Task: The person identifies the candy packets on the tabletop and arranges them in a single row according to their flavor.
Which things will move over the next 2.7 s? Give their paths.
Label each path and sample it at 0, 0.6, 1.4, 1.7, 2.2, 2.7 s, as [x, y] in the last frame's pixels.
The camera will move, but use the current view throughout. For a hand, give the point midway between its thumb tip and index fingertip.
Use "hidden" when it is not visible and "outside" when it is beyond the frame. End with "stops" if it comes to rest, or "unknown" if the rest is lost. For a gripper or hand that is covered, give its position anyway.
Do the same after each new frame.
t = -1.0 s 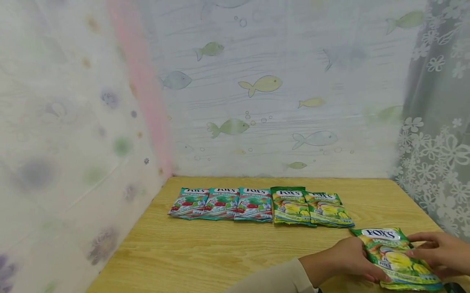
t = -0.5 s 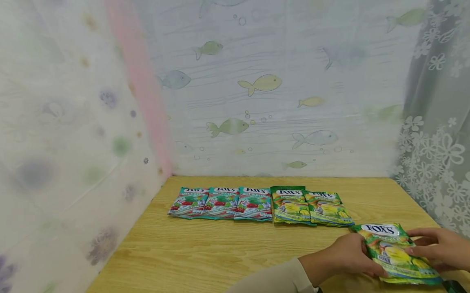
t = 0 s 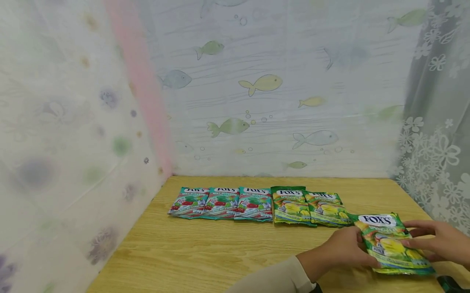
green and yellow Fox's candy packet: [389, 243] [378, 223] [373, 206] [371, 205] [369, 208] hidden
left hand: [371, 252] [361, 227] [354, 213] [354, 215] [354, 218] unknown
right hand: [398, 233] [393, 214] [390, 200] [388, 200] [383, 203] unknown

